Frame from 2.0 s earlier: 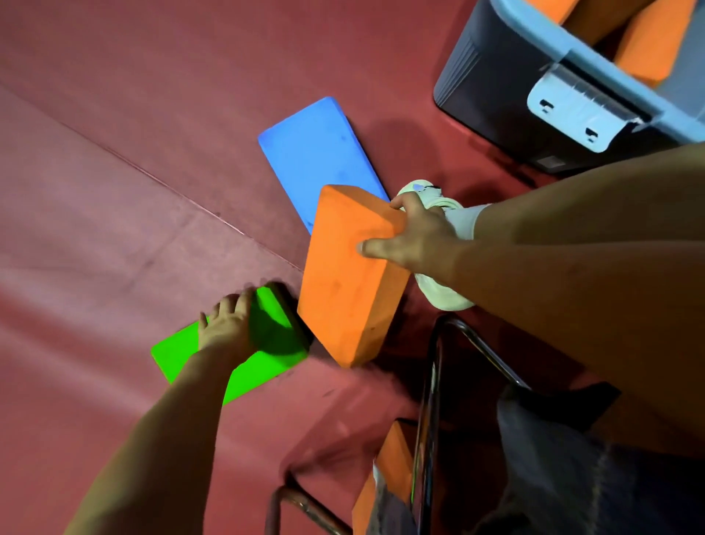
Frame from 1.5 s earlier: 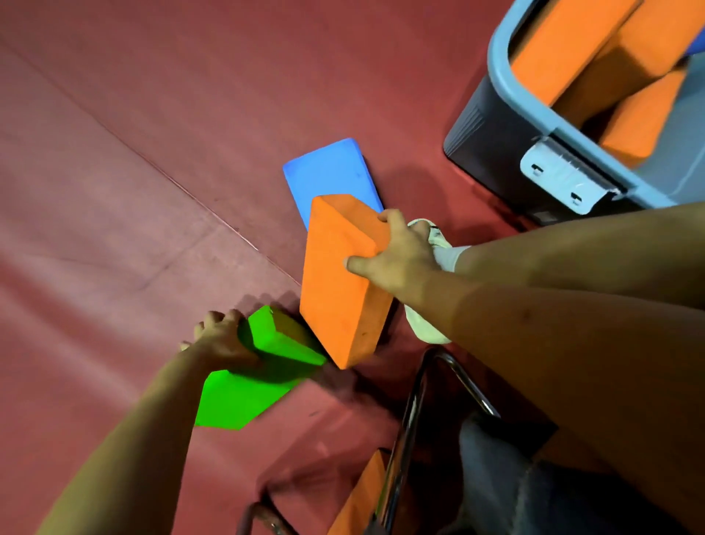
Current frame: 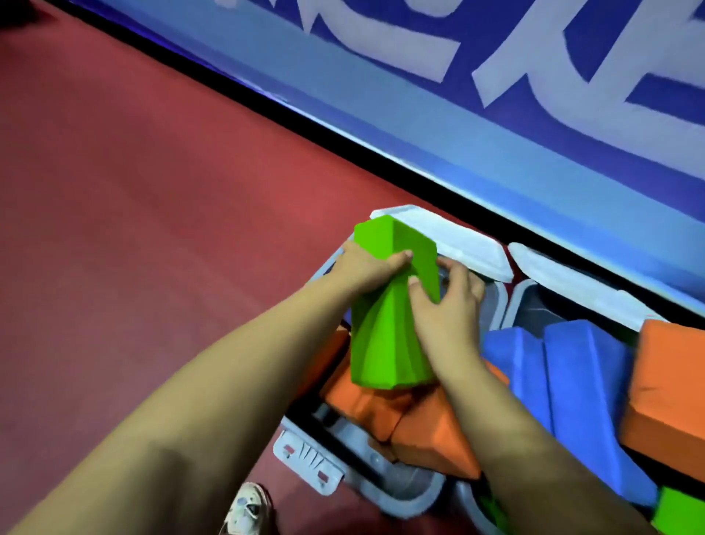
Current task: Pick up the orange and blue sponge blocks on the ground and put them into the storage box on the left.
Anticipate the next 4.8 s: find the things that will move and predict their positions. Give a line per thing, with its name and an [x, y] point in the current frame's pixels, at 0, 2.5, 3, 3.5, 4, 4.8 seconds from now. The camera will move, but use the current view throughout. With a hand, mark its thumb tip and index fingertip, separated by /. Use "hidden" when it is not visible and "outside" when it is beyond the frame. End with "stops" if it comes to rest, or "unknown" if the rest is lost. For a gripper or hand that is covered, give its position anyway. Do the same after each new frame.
green sponge block: [393, 303] hidden hidden [361, 320] stops
blue sponge block: [170, 450] [170, 450] [170, 450] [153, 470] [127, 361] [367, 214]
orange sponge block: hidden outside [84, 468] [153, 466] [139, 485] [513, 280]
left hand: [407, 250]/[363, 241] outside [40, 461]/[28, 479] [165, 522]/[128, 483] [86, 431]/[66, 366] [414, 130]/[387, 140]
right hand: [412, 280]/[435, 259] outside [139, 462]/[170, 399] [178, 455]/[215, 400] [226, 443]/[278, 342] [449, 287]/[449, 268]

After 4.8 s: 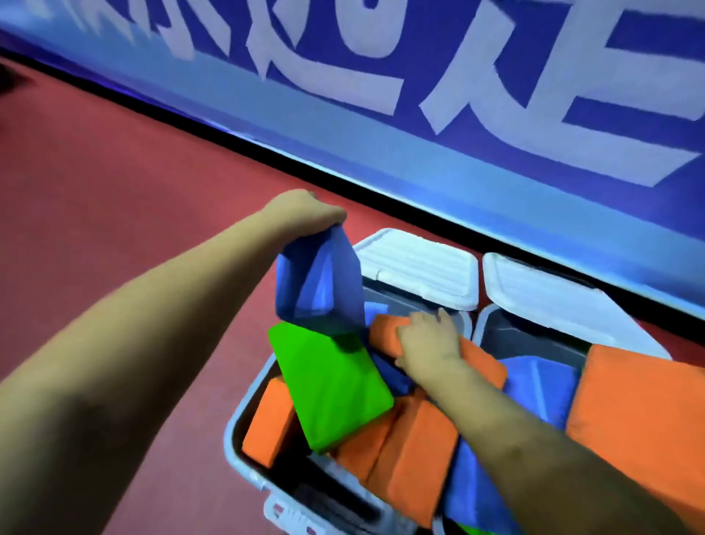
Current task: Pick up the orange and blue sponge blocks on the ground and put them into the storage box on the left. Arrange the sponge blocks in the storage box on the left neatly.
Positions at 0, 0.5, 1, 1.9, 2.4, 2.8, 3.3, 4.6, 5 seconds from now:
green sponge block: [328, 381] [328, 381] [328, 381] [327, 367] [333, 333] [345, 323] [347, 324] [330, 336] [330, 336]
blue sponge block: [319, 281] [358, 329] [359, 393] [446, 399] [452, 415] [465, 414] [462, 413] [454, 468] [427, 457]
orange sponge block: [438, 351] [383, 392] stops
orange sponge block: [366, 443] [366, 443] [366, 443] [366, 443] [366, 443] [366, 443] [366, 443] [340, 441] [333, 454]
left hand: [340, 217]/[319, 227] [347, 271]/[335, 285] [340, 335]/[339, 326] [339, 401]/[317, 386] [338, 314]/[342, 295] [359, 306]/[386, 294] [336, 296]/[342, 278] [326, 465]/[347, 395] unknown
right hand: [398, 346]/[400, 323] [396, 432]/[406, 393] [405, 438]/[444, 419] [476, 405]/[561, 411] [473, 408]/[575, 399] [473, 411]/[580, 392] [469, 409]/[569, 388] [481, 443]/[587, 414] [459, 439]/[560, 407]

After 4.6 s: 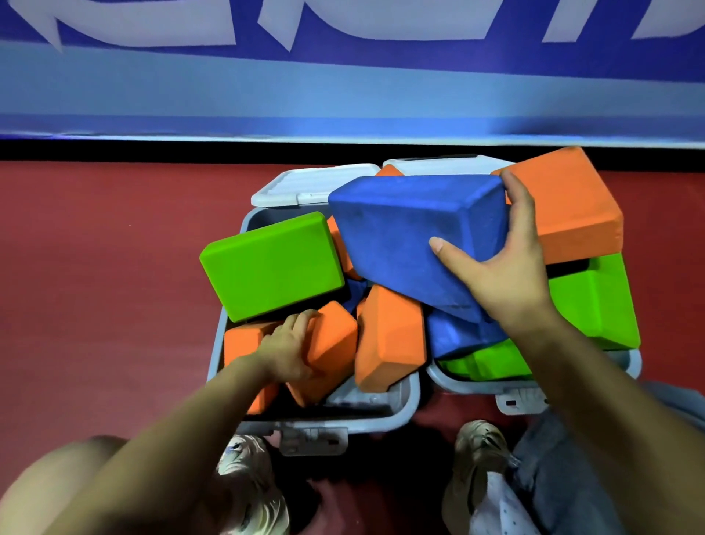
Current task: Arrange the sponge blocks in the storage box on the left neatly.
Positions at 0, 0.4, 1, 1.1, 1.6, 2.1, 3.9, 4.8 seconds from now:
orange sponge block: [390, 338] [390, 338] [390, 338] [390, 338] [390, 338] [362, 327] [311, 344] [311, 344]
blue sponge block: [419, 239] [399, 245] [387, 245] [388, 245] [419, 228] [466, 224] [407, 253] [308, 256]
orange sponge block: [325, 353] [323, 368] [321, 392] [321, 395] [313, 388] stops
right hand: [435, 239]/[501, 172] [417, 247]/[481, 179] [409, 242]/[470, 180] [410, 243]/[473, 180] [438, 227]/[507, 163] [485, 202]/[556, 157] [421, 227]/[475, 183] [383, 224]/[368, 223]

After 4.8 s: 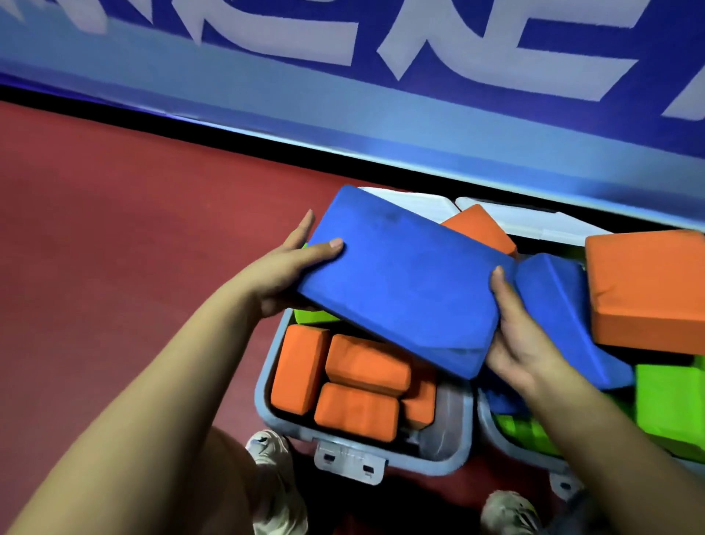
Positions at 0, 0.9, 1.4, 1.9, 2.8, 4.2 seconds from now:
blue sponge block: [405, 280] [307, 229] [303, 228] [296, 223] [305, 221] [296, 260]
orange sponge block: [300, 368] [300, 368] [295, 358] [296, 351] [301, 347] [444, 357]
left hand: [341, 247]/[316, 215] [267, 213]/[235, 201] [270, 211]/[235, 199] [266, 208]/[229, 196] [279, 206]/[240, 201] [247, 260]/[244, 263]
right hand: [492, 268]/[467, 262] [298, 365]/[295, 388] [298, 364]/[295, 380] [307, 373]/[292, 388] [310, 363]/[287, 372] [501, 357]/[482, 380]

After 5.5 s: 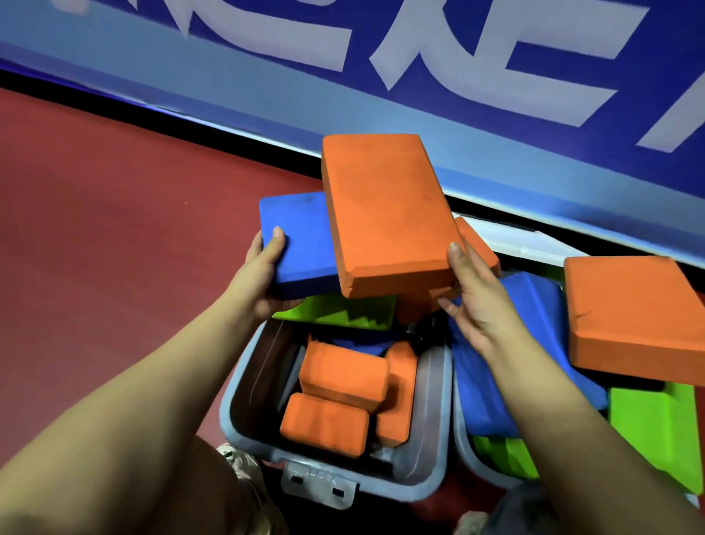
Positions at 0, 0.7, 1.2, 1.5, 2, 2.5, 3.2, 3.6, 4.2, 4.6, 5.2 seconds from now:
orange sponge block: [344, 374] [344, 374] [344, 374] [344, 374] [344, 374] [344, 374] [336, 368] [325, 362] [312, 358] stops
blue sponge block: [303, 240] [323, 241] [325, 246] [320, 240] stops
orange sponge block: [389, 215] [401, 226] [402, 232] [402, 230] [404, 226] [402, 226] [397, 229] [398, 229] [397, 228] [397, 227] [399, 240]
orange sponge block: [324, 425] [324, 425] [324, 425] [324, 425] [324, 425] [324, 425] [324, 425] [324, 425] [313, 416] [311, 409] [300, 410]
left hand: [286, 229]/[286, 229] [316, 240]/[288, 235] [311, 245]/[267, 228] [398, 270]/[395, 227] [402, 291]/[402, 243] [398, 289]/[398, 245] [390, 294]/[394, 250] [391, 295]/[396, 250] [391, 294]/[395, 250] stops
right hand: [448, 243]/[446, 230] [416, 283]/[447, 249] [412, 288]/[447, 256] [408, 291]/[446, 256] [411, 299]/[452, 262] [388, 360]/[435, 315] [357, 356]/[372, 355] [350, 349]/[364, 350] [326, 450]/[355, 400] [324, 454]/[344, 402] [386, 412]/[401, 406]

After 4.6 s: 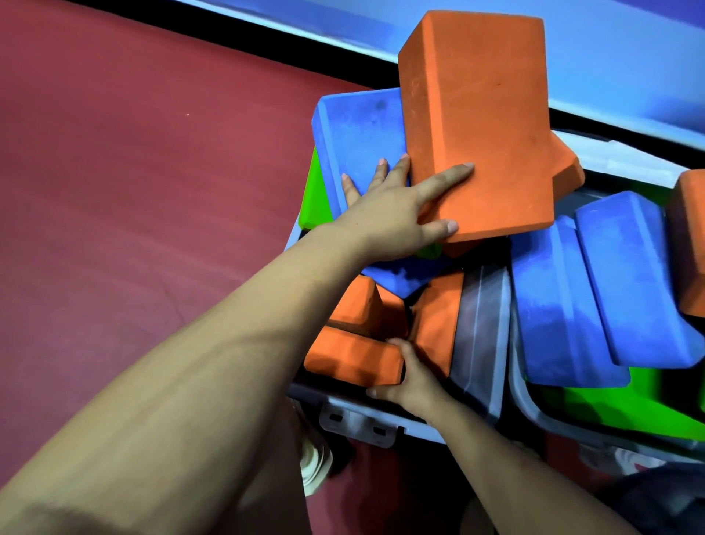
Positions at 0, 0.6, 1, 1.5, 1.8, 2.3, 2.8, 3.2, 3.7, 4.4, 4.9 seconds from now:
orange sponge block: [476, 126] [477, 146] [479, 158] [480, 160] [484, 149] [486, 138] [484, 140] [483, 135] [483, 138] [477, 131] [474, 128]
orange sponge block: [437, 322] [437, 322] [434, 314] [440, 314] [440, 346] [471, 474] [450, 404] [433, 371] [432, 399] [435, 355] [418, 364]
left hand: [456, 223]/[466, 160] [453, 222]/[462, 162] [450, 222]/[458, 160] [453, 225]/[460, 164] [458, 229]/[466, 169] [454, 234]/[467, 175] [451, 233]/[465, 176] [456, 224]/[465, 167] [459, 222]/[463, 170] [448, 207]/[455, 162] [446, 204]/[451, 158]
right hand: [364, 395]/[383, 342] [428, 352]/[444, 346] [396, 364]/[441, 336] [406, 350]/[442, 325] [418, 328]/[447, 309] [423, 319]/[434, 328] [400, 329]/[418, 296] [437, 286]/[444, 279] [404, 356]/[399, 300] [416, 304]/[462, 270] [408, 307]/[449, 257]

